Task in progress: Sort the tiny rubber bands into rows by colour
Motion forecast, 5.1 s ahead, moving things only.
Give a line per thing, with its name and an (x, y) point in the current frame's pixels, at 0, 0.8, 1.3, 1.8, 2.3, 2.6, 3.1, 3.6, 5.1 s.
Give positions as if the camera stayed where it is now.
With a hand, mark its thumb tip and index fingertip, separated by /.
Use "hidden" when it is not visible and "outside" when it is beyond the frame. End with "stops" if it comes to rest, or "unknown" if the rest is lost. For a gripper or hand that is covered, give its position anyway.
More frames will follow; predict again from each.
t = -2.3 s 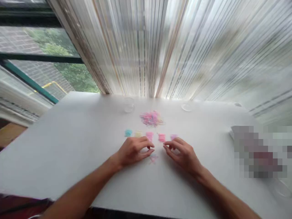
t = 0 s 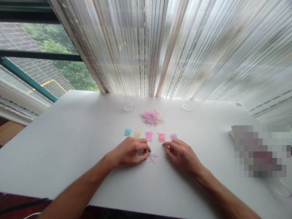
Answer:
teal rubber band: (154, 155) (154, 155) (154, 155) (155, 156) (155, 156) (156, 155) (156, 154) (132, 132) (127, 136)
left hand: (147, 153)/(149, 155) (147, 156)/(149, 156) (147, 156)/(150, 157) (148, 155)/(150, 157) (149, 156)/(152, 158) (151, 155)/(152, 157) (151, 154)/(152, 155) (130, 133)/(129, 134) (124, 136)/(122, 137)
right hand: (167, 147)/(164, 146) (164, 154)/(161, 156) (162, 158)/(159, 160) (161, 160)/(159, 162) (161, 156)/(160, 158) (161, 155)/(160, 158) (162, 155)/(160, 157) (161, 155)/(158, 155) (161, 156)/(157, 157)

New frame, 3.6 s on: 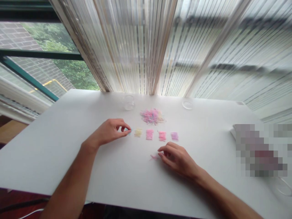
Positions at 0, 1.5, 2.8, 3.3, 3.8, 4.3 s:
teal rubber band: (132, 131) (127, 134) (129, 133) hidden hidden hidden
left hand: (130, 132)/(129, 132) (125, 135)/(123, 135) (129, 131)/(126, 133) (151, 158)/(152, 154) stops

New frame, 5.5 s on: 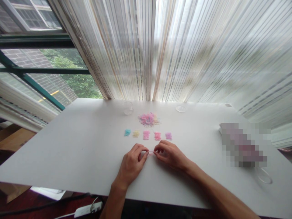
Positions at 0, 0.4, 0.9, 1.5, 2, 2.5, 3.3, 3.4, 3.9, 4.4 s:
lilac rubber band: (151, 151) (151, 151) (150, 148) (147, 127) (150, 120) (144, 134) (140, 131) (141, 134) (153, 146) (170, 138)
left hand: (147, 153)/(149, 152) (147, 153)/(148, 152) (145, 149)/(146, 149) (143, 128)/(143, 128) (147, 121)/(148, 120) (139, 134)/(141, 136) (134, 132)/(136, 133) (136, 134)/(138, 135) (147, 146)/(149, 148) (147, 153)/(149, 151)
right hand: (156, 152)/(155, 154) (156, 153)/(155, 154) (156, 152)/(155, 153) (156, 152)/(155, 153) (157, 150)/(157, 153) (158, 150)/(157, 154) (159, 152)/(157, 154) (159, 150)/(156, 151) (157, 149)/(155, 148) (175, 138)/(174, 140)

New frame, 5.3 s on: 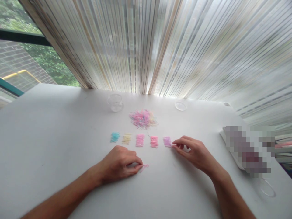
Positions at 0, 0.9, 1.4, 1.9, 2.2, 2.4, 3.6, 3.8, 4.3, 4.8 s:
coral pink rubber band: (145, 165) (147, 163) (149, 162) (149, 160) (149, 160) (148, 159) (156, 146) (155, 147) (154, 148) hidden
left hand: (140, 164)/(140, 167) (143, 164)/(144, 165) (143, 164)/(144, 159) (142, 160)/(144, 161) (142, 159)/(144, 161) (142, 159)/(144, 161) (142, 161)/(143, 163) (142, 165)/(142, 167) stops
right hand: (175, 145)/(173, 147) (156, 164)/(153, 164) (156, 162)/(152, 165) (155, 161)/(152, 163) (155, 160)/(153, 163) (155, 160)/(153, 163) (164, 147)/(160, 147) (164, 149)/(159, 150) (152, 167)/(149, 168) (151, 166)/(150, 170)

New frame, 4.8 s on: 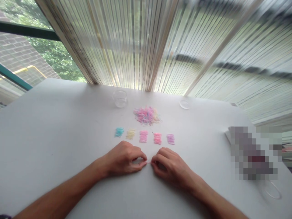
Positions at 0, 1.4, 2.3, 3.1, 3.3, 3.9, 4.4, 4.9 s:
pink rubber band: (149, 162) (149, 154) (142, 142) (142, 144) hidden hidden hidden hidden
left hand: (144, 161)/(145, 162) (143, 153)/(144, 154) (138, 140)/(139, 140) (132, 109)/(130, 112) (141, 91)/(141, 92) (146, 117)/(150, 110) (146, 112)/(147, 112) (154, 117)/(156, 117)
right hand: (155, 161)/(153, 165) (157, 156)/(154, 157) (157, 158)/(153, 159) (167, 148)/(163, 150) (181, 135)/(178, 137) (187, 123)/(184, 125) stops

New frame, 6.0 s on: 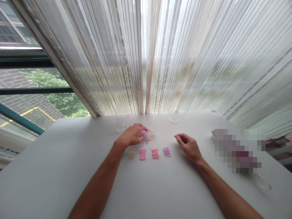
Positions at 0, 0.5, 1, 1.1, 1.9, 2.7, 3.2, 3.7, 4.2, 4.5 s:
small bunch of mixed pastel rubber bands: (145, 134) (144, 131) (141, 129) (141, 129) (140, 128) (148, 181) stops
left hand: (142, 136)/(148, 132) (143, 132)/(147, 132) (143, 129)/(145, 130) (143, 129)/(145, 129) (142, 129)/(144, 129) (148, 179)/(151, 178) (143, 181)/(148, 178) (141, 178)/(148, 175) (147, 184)/(153, 179) (147, 183)/(153, 175)
right hand: (175, 136)/(175, 139) (175, 136)/(175, 139) (176, 136)/(175, 139) (175, 136)/(175, 139) (175, 136)/(175, 139) (164, 157)/(162, 159) (156, 185)/(154, 182) (158, 180)/(155, 183) (159, 175)/(158, 179) (160, 173)/(158, 176)

